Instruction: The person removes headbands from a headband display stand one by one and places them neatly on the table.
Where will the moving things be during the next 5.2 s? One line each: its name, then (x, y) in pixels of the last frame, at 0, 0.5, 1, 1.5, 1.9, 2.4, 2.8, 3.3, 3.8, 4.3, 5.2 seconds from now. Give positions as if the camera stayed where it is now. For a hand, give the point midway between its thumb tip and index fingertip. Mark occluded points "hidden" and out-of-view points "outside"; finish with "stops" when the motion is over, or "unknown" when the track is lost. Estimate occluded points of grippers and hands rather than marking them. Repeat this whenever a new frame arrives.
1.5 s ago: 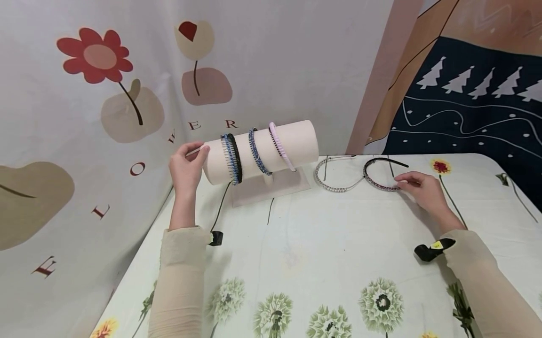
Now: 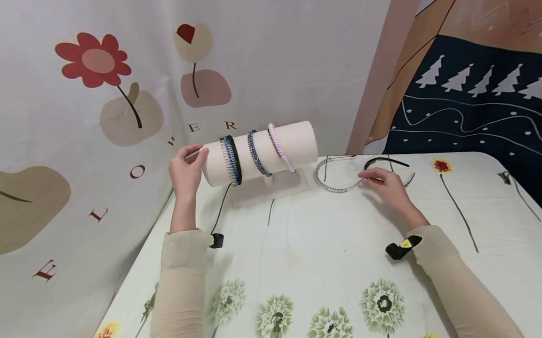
pink headband: (279, 148) (279, 148) (279, 148) (279, 148) (279, 148) (279, 148) (280, 148) (288, 146) (295, 144) (308, 138) (320, 131)
right hand: (354, 177) (335, 178) (319, 179) (308, 178) (301, 177) (290, 176) (287, 176) (296, 172) (305, 167) (316, 162) (326, 154)

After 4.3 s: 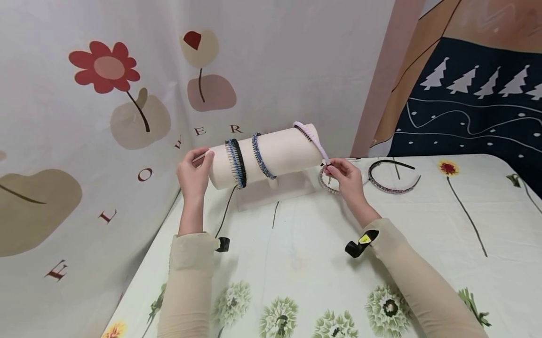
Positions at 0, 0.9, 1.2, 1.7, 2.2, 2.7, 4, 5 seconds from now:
pink headband: (313, 141) (324, 133) (327, 135) (335, 138) (344, 142) (353, 146) (378, 155) (401, 160)
right hand: (321, 165) (330, 156) (335, 156) (348, 157) (359, 159) (368, 163) (394, 171) (420, 176)

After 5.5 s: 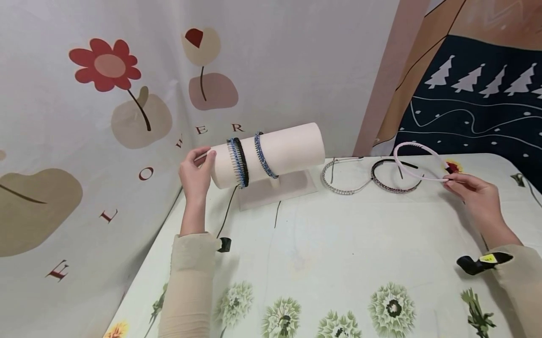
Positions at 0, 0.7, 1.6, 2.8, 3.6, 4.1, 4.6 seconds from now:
pink headband: (419, 162) (442, 168) hidden (457, 176) stops
right hand: (440, 179) (463, 184) unknown

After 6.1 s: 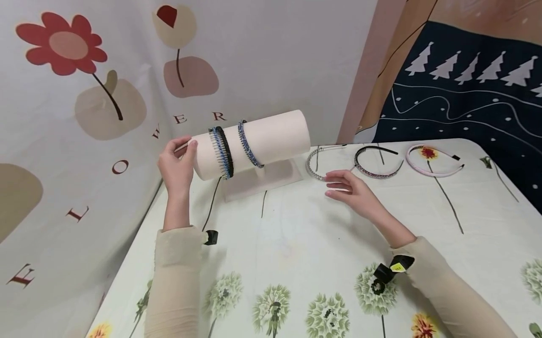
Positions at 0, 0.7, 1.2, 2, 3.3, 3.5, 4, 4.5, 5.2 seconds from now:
blue beaded headband: (247, 146) (247, 146) (247, 146) (247, 146) (247, 146) (247, 144) (246, 143) (248, 144) (264, 143)
right hand: (321, 184) (302, 183) (291, 183) (277, 181) (251, 163) (247, 159) (244, 159) (248, 162) (267, 166)

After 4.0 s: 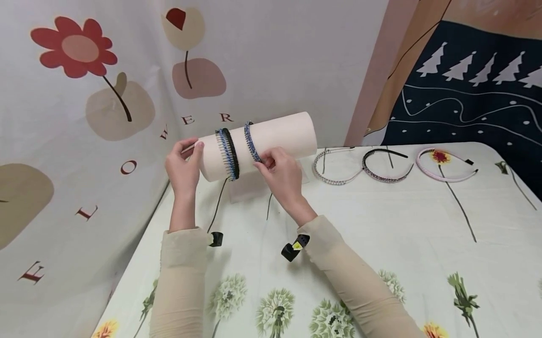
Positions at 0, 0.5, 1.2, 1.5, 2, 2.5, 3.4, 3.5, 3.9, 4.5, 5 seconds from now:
blue beaded headband: (252, 145) (254, 146) (270, 145) (275, 143) (287, 141) (299, 142) (319, 153) (320, 153) (328, 157) (342, 169) (335, 187)
right hand: (250, 161) (254, 165) (272, 168) (280, 169) (291, 170) (307, 170) (326, 179) (328, 181) (333, 183) (334, 190) (329, 204)

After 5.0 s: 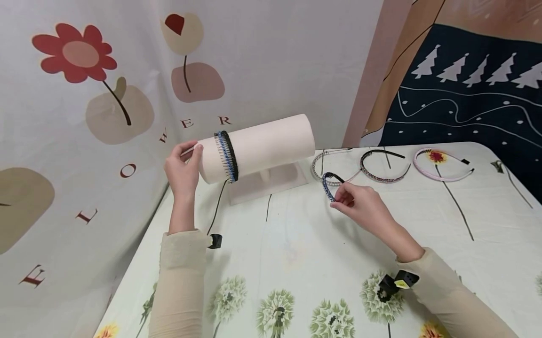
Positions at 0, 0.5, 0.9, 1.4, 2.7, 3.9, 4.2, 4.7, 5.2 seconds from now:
blue beaded headband: (333, 188) (333, 197) stops
right hand: (328, 204) (326, 213) (327, 214) (329, 216) (325, 218) (321, 211) (318, 210) (312, 208) (307, 207)

